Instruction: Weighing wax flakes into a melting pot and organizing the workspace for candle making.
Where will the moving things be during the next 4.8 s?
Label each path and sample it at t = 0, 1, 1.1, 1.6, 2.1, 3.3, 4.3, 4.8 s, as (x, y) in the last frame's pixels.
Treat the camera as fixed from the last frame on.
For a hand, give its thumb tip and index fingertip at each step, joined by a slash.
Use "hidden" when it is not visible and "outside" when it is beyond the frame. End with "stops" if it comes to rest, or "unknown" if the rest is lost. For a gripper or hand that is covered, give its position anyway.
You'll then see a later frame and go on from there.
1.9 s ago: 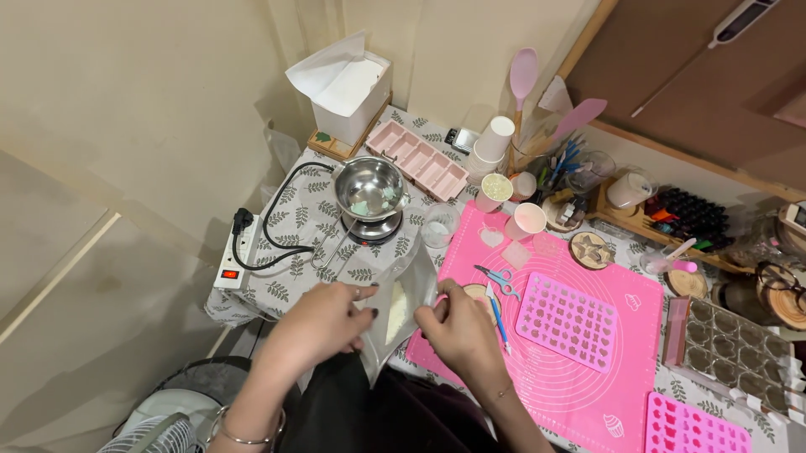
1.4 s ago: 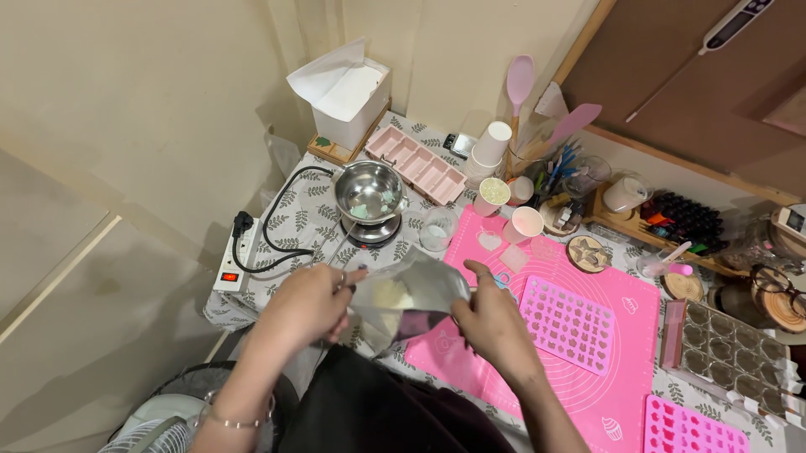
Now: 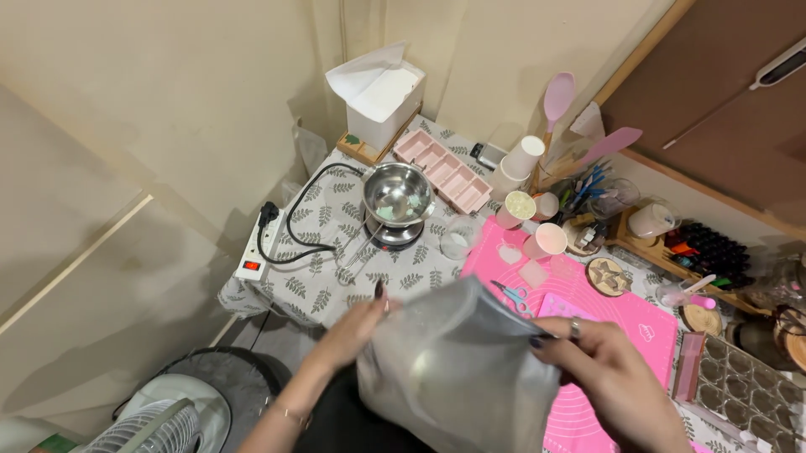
translucent silver zip bag of wax flakes: (460, 371) (348, 208) (334, 199) (308, 181) (306, 164) (345, 123) (376, 102) (396, 106)
left hand: (383, 304)/(403, 307) (210, 248)/(269, 239) (200, 222)/(251, 218) (204, 186)/(237, 187) (214, 146)/(222, 135) (307, 66)/(291, 18) (362, 39)/outside (404, 25)/outside
right hand: (543, 350)/(523, 336) (417, 139)/(402, 138) (412, 138)/(400, 130) (403, 157)/(398, 157) (416, 127)/(406, 149) (442, 151)/(421, 154) (460, 161)/(439, 159) (461, 170)/(436, 166)

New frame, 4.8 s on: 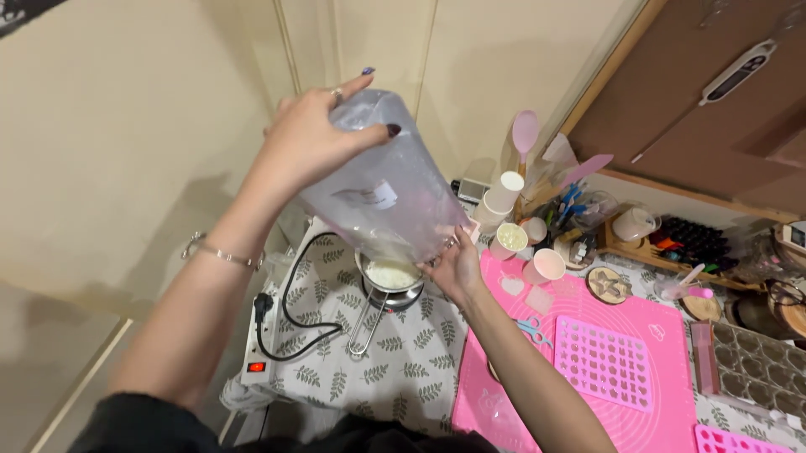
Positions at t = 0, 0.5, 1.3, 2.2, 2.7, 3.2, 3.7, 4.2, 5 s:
translucent silver zip bag of wax flakes: (384, 186) (398, 177) (403, 186) (397, 169) (357, 159) (265, 212) (306, 184) (507, 421) outside
left hand: (386, 130)/(365, 70) (413, 130)/(384, 74) (260, 129)/(277, 96) (344, 237)/(358, 221) (340, 234)/(334, 219) (329, 239)/(347, 227) (365, 247)/(381, 239) (468, 417)/(490, 392) outside
right hand: (458, 227)/(431, 224) (479, 223)/(432, 223) (476, 231)/(441, 227) (467, 229)/(435, 219) (462, 212)/(424, 209) (387, 130)/(390, 166) (408, 187)/(400, 195) (539, 406)/(518, 380) outside

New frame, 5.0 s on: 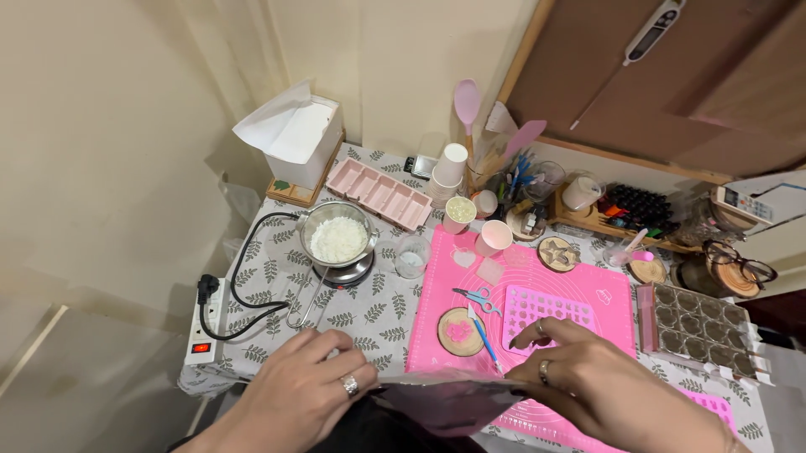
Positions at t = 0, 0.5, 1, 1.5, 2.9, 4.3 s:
translucent silver zip bag of wax flakes: (441, 403) (442, 413) (450, 332) (459, 385) outside outside
left hand: (366, 393)/(367, 380) (380, 418)/(373, 346) (419, 315)/(420, 305) (444, 380)/(448, 365) outside outside
right hand: (528, 400)/(504, 387) (553, 407)/(531, 401) (505, 358)/(501, 336) (541, 439)/(530, 415) outside outside

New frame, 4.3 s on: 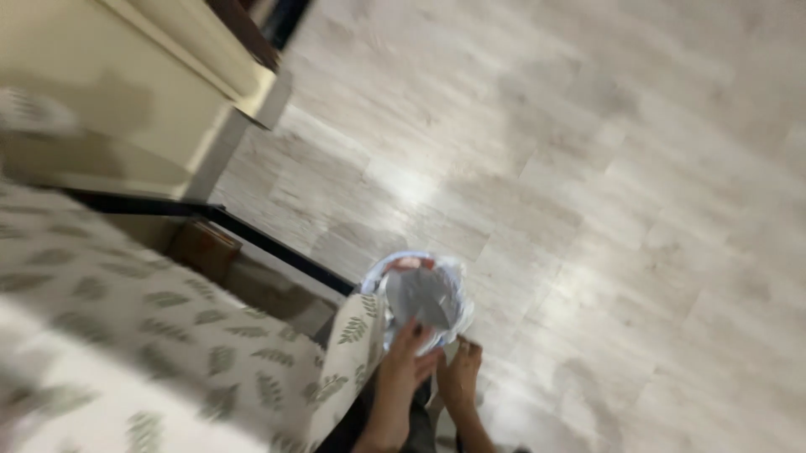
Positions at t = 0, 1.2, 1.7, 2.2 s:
translucent silver zip bag of wax flakes: (419, 299) outside stops
left hand: (413, 338)/(415, 324) outside outside outside
right hand: (441, 353)/(463, 331) outside outside outside

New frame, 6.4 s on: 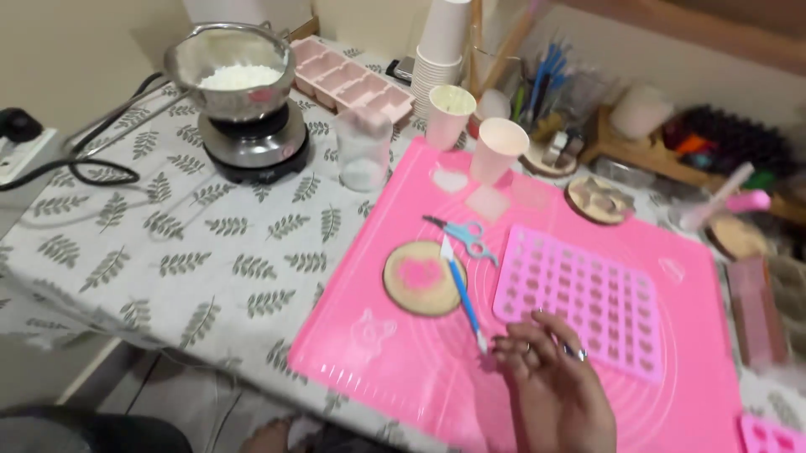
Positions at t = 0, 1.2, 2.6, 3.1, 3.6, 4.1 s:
blue-handled craft tool with white tip: (462, 294) (464, 284) (468, 255) (324, 59) (289, 39) (294, 46)
left hand: (297, 446)/(286, 409) (419, 331)/(399, 229) (410, 340)/(377, 259) (137, 43)/outside (237, 21)/outside (241, 49)/(235, 12)
right hand: (563, 350)/(538, 318) (466, 312)/(483, 300) (481, 291)/(489, 244) (348, 67)/(341, 56) (308, 47)/(301, 34) (315, 49)/(309, 36)

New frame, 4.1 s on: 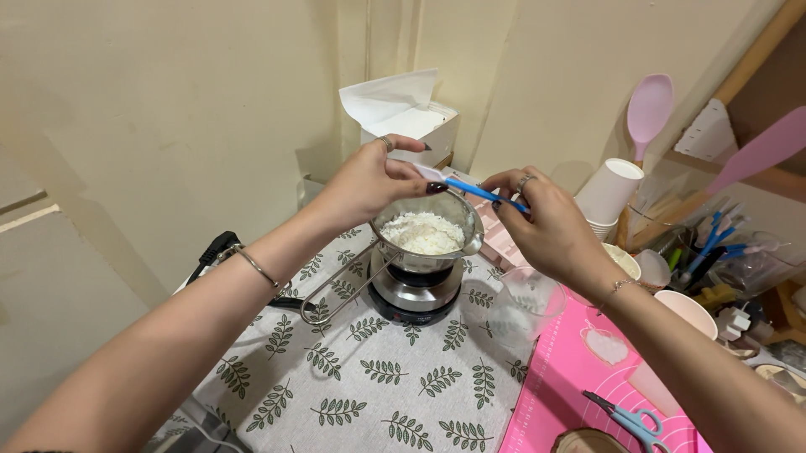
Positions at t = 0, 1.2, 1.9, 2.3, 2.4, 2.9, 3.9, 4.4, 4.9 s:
blue-handled craft tool with white tip: (470, 189) (633, 323) (658, 390) (520, 200) (503, 189) (506, 53) (550, 248) (724, 233) (639, 251)
white paper tissue: (387, 98) (387, 98) (387, 98) (379, 102) (377, 95) outside (512, 234) (604, 246) (585, 199)
left hand: (425, 189)/(421, 154) (434, 209)/(444, 151) (365, 132)/(357, 78) (350, 108)/(336, 116) (347, 103)/(337, 109) outside (488, 158)/(466, 211) (649, 286)/(648, 348) (582, 194)/(609, 221)
right hand: (501, 202)/(493, 187) (677, 373)/(661, 345) outside/(689, 414) (550, 228)/(535, 213) (529, 212)/(516, 200) (526, 95)/(516, 77) (530, 274)/(510, 245) (642, 255)/(625, 236) (612, 274)/(592, 240)

